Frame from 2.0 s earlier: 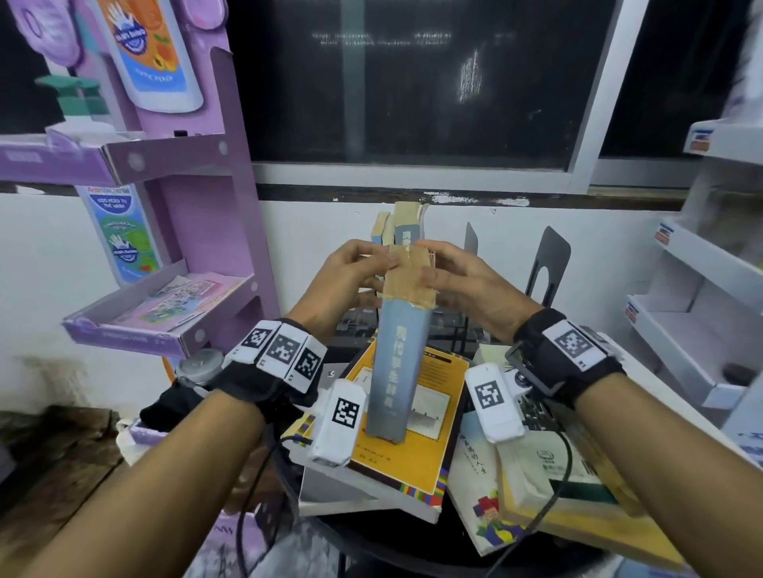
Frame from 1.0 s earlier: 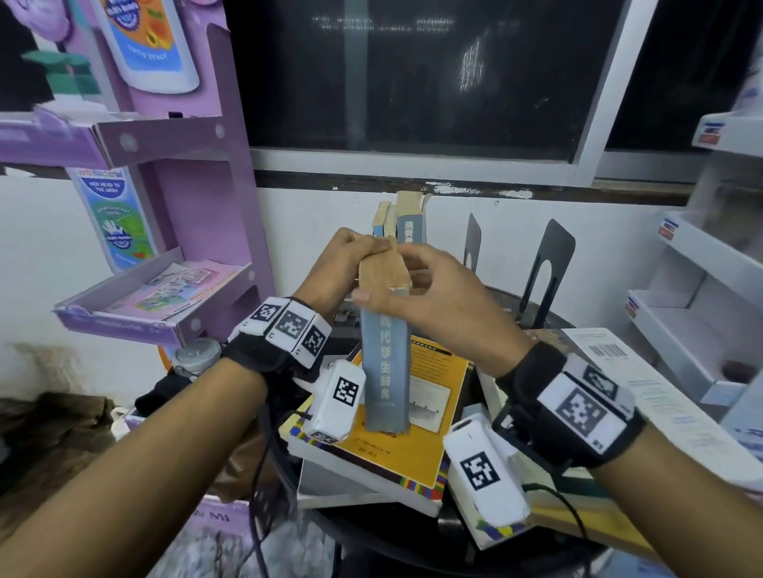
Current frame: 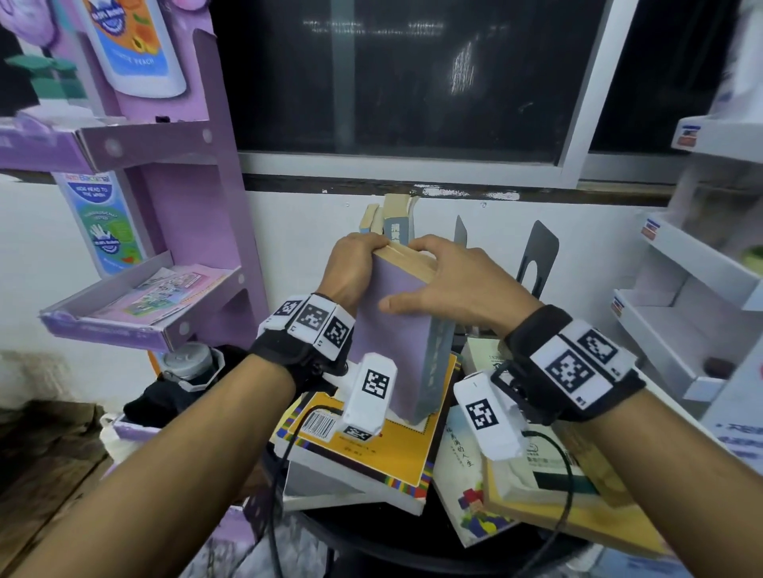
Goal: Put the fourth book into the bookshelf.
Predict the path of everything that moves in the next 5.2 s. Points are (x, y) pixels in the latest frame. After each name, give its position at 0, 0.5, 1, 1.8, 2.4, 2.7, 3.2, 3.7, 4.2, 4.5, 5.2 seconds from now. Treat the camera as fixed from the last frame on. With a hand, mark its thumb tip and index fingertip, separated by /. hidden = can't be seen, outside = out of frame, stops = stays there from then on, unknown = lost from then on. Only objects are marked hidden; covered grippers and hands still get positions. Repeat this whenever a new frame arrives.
thick lavender book with blue spine: (403, 334) (414, 318) (463, 280) (432, 280) (426, 280) (426, 282) (423, 280) stops
left hand: (383, 238)/(389, 245) (389, 218)/(406, 237) (374, 216)/(367, 214) (402, 219)/(393, 205) (404, 220)/(399, 206) (404, 219)/(398, 204) (403, 219)/(397, 205) (402, 218)/(397, 202) (402, 219)/(397, 204) (400, 220)/(396, 205) (405, 230)/(388, 207)
right hand: (378, 298)/(403, 244) (415, 275)/(423, 242) (458, 237)/(476, 208) (430, 248)/(440, 240) (417, 239)/(435, 235) (413, 239)/(430, 234) (404, 277)/(416, 227) (403, 274)/(414, 230) (406, 282)/(413, 231) (402, 282)/(411, 232) (406, 277)/(420, 226)

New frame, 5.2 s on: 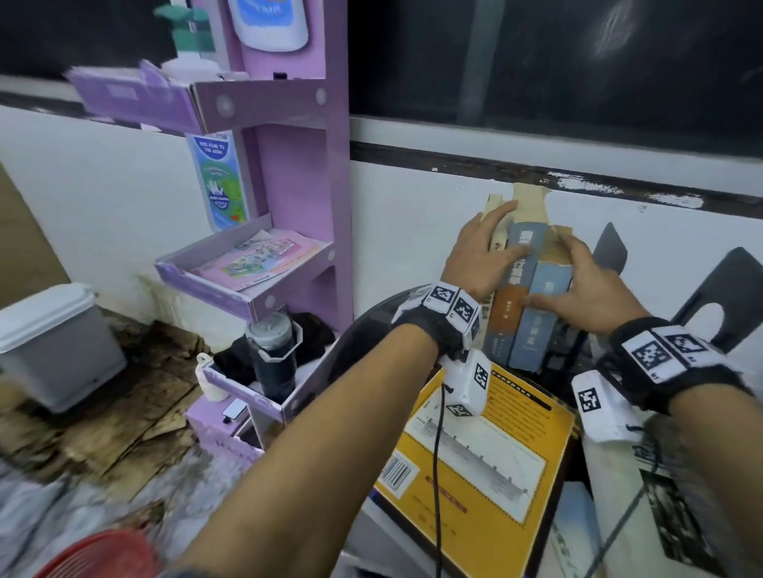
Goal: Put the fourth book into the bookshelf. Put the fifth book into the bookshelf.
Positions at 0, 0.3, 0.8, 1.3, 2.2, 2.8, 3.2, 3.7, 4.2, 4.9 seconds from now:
thick lavender book with blue spine: (542, 304) (547, 310) (569, 306) stops
mottled purple and ochre book: (697, 507) (697, 507) (697, 507) (697, 507) (753, 525) outside outside (702, 378) (670, 373) (716, 405)
left hand: (540, 241)/(519, 205) (530, 259)/(499, 216) (546, 283)/(511, 241) (745, 388)/(657, 327) (751, 463)/(683, 436) outside/(701, 417) outside/(757, 368) (733, 339)/(745, 268) (718, 344)/(704, 282) outside
right hand: (524, 298)/(557, 233) (536, 304)/(573, 235) (596, 339)/(634, 269) (752, 428)/outside outside outside outside outside (740, 371)/outside (744, 364)/outside

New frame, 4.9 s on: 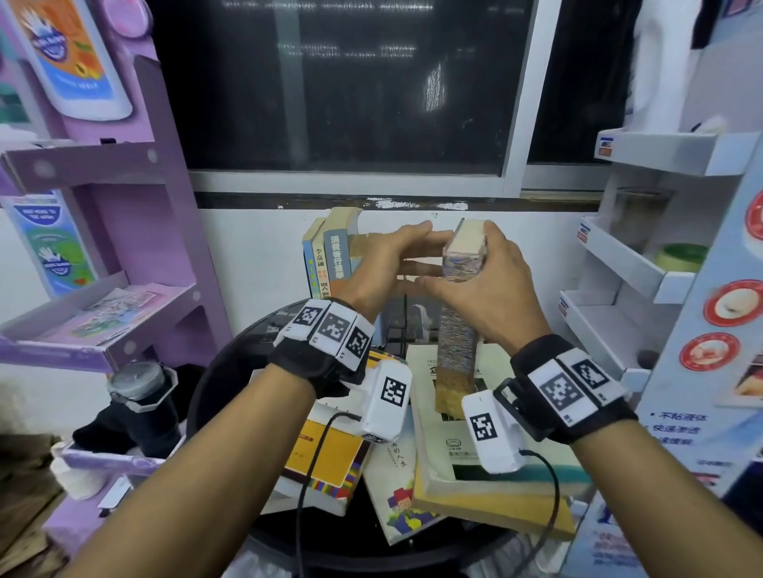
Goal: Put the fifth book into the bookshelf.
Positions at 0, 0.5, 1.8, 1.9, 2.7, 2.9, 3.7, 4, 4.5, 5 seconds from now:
mottled purple and ochre book: (460, 319) (470, 314) (426, 279) (420, 275) (404, 266) (399, 268) (387, 273) (386, 278) stops
left hand: (422, 226)/(451, 240) (441, 241)/(436, 232) (366, 208)/(353, 190) (367, 216)/(347, 197) (374, 249)/(347, 216) stops
right hand: (421, 276)/(466, 228) (474, 279)/(481, 227) (431, 251)/(438, 224) (426, 248)/(433, 222) (408, 235)/(417, 215) (399, 234)/(411, 219) (384, 238)/(397, 228) (380, 247)/(393, 229) (372, 292)/(372, 238) (380, 291)/(371, 238)

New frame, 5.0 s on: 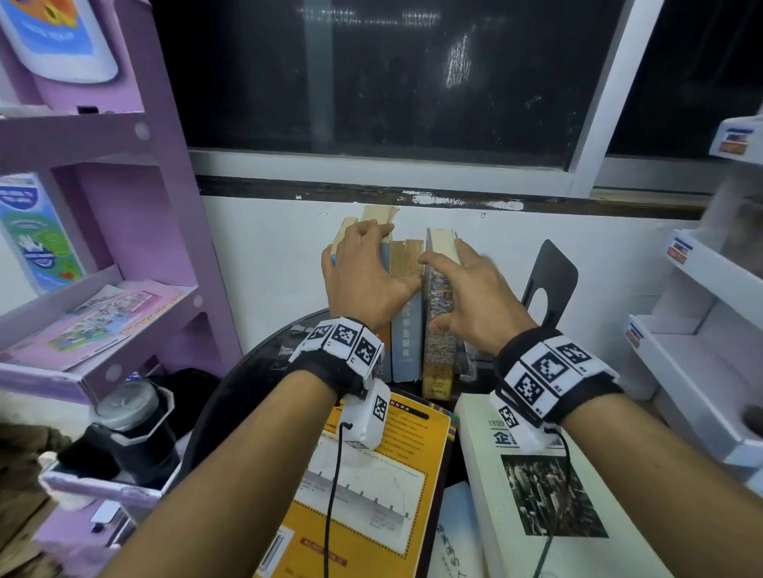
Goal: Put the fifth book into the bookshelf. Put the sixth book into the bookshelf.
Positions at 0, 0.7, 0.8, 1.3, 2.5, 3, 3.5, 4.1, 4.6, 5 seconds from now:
mottled purple and ochre book: (440, 316) (437, 310) (437, 308) (434, 309) (431, 293) (429, 303) (434, 304) (434, 303) (443, 311) (446, 341)
left hand: (425, 270)/(390, 226) (426, 271)/(391, 225) (427, 271)/(391, 226) (422, 269)/(389, 227) (426, 271)/(390, 227) (429, 287)/(389, 229) (430, 300)/(389, 229) (430, 296)/(389, 229) (418, 293)/(387, 227) (388, 316)/(361, 251)
right hand: (430, 327)/(422, 255) (428, 311)/(418, 254) (427, 312)/(420, 258) (426, 299)/(421, 268) (432, 268)/(422, 246) (422, 274)/(415, 261) (425, 322)/(413, 254) (422, 315)/(421, 240) (434, 299)/(442, 236) (427, 322)/(440, 269)

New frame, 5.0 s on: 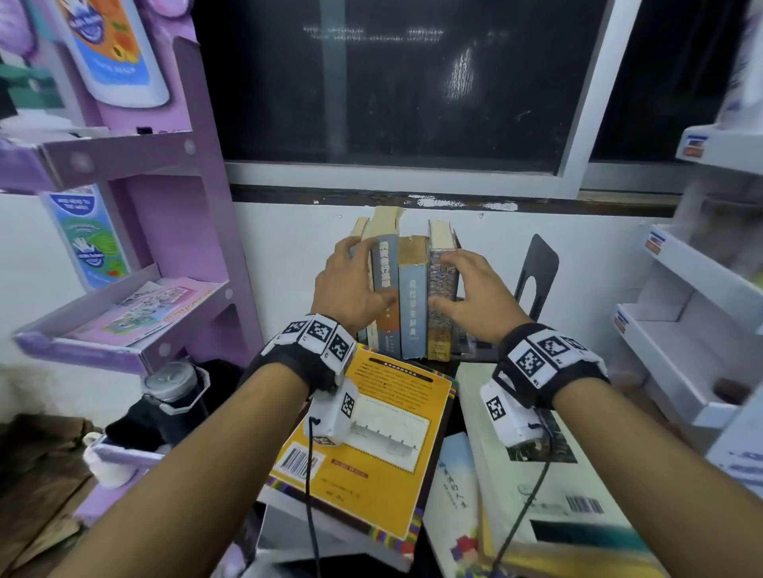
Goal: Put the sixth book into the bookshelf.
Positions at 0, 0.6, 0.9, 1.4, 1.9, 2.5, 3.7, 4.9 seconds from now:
yellow book with dark spine: (372, 439) (372, 439) (367, 431) (372, 434) (369, 411) (375, 334) (354, 362) (434, 352)
left hand: (398, 293)/(375, 240) (379, 393)/(364, 363) (354, 403)/(357, 369) (343, 419)/(339, 403) (328, 401)/(328, 365) (329, 332)/(319, 260) (320, 278)/(331, 268) (374, 253)/(380, 243)
right hand: (430, 297)/(441, 255) (394, 389)/(425, 347) (391, 408)/(426, 369) (388, 423)/(427, 377) (389, 394)/(436, 334) (393, 323)/(447, 232) (343, 279)/(365, 243) (438, 247)/(449, 214)

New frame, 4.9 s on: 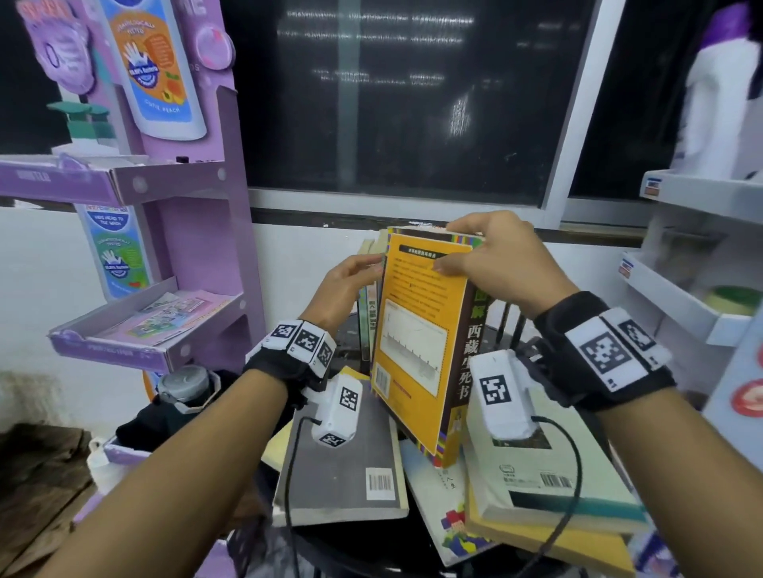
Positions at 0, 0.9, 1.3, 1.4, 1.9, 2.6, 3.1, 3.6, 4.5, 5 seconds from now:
yellow book with dark spine: (427, 340) (500, 304) (488, 292) (483, 290) (472, 293) (460, 300) stops
left hand: (379, 264)/(384, 257) (454, 262)/(438, 247) (460, 261)/(445, 243) (460, 264)/(446, 245) (460, 290)/(449, 245) (461, 298)/(440, 248) (460, 298)/(442, 246) (459, 297)/(446, 247) (466, 311)/(451, 265) (476, 359)/(455, 341)
right hand: (432, 257)/(441, 232) (507, 238)/(520, 218) (492, 237)/(505, 222) (488, 236)/(499, 223) (467, 246)/(480, 236) (455, 238)/(466, 239) (459, 239)/(460, 245) (455, 239)/(459, 243) (481, 305)/(489, 298) (536, 365)/(549, 371)

